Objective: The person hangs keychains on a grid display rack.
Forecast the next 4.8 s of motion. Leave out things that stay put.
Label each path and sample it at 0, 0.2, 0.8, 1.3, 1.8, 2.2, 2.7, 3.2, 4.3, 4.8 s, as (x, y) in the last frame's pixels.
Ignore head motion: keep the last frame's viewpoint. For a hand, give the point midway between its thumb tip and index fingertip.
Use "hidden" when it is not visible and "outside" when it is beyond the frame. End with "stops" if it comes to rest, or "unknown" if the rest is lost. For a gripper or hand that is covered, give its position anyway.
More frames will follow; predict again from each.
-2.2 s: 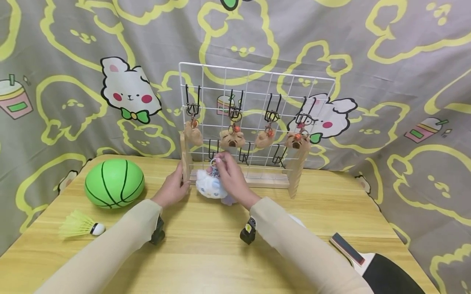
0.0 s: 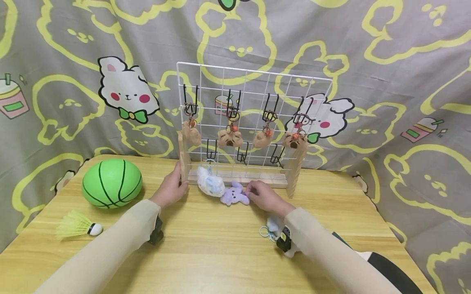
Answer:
purple bunny plush keychain: (235, 195) (236, 195) (245, 194) (247, 193) (241, 187) (242, 181) (240, 178) stops
white and blue plush keychain: (281, 232) (281, 232) (281, 232) (281, 232) (281, 232) (281, 232) (281, 232) (281, 232) (292, 241) (287, 239)
right hand: (247, 196) (252, 191) (259, 177) (258, 169) (250, 162) (247, 162) (253, 168) (260, 225) (269, 226) (277, 209)

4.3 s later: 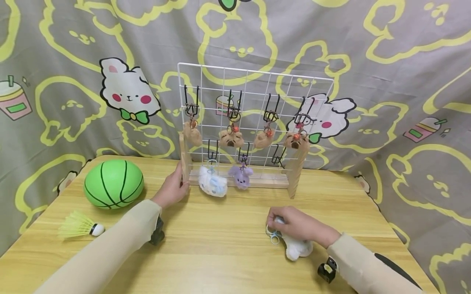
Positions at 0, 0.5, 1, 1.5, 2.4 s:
white and blue plush keychain: (294, 242) (288, 240) (279, 216) (276, 188) (275, 189)
right hand: (270, 227) (278, 210) (287, 185) (292, 164) (288, 165)

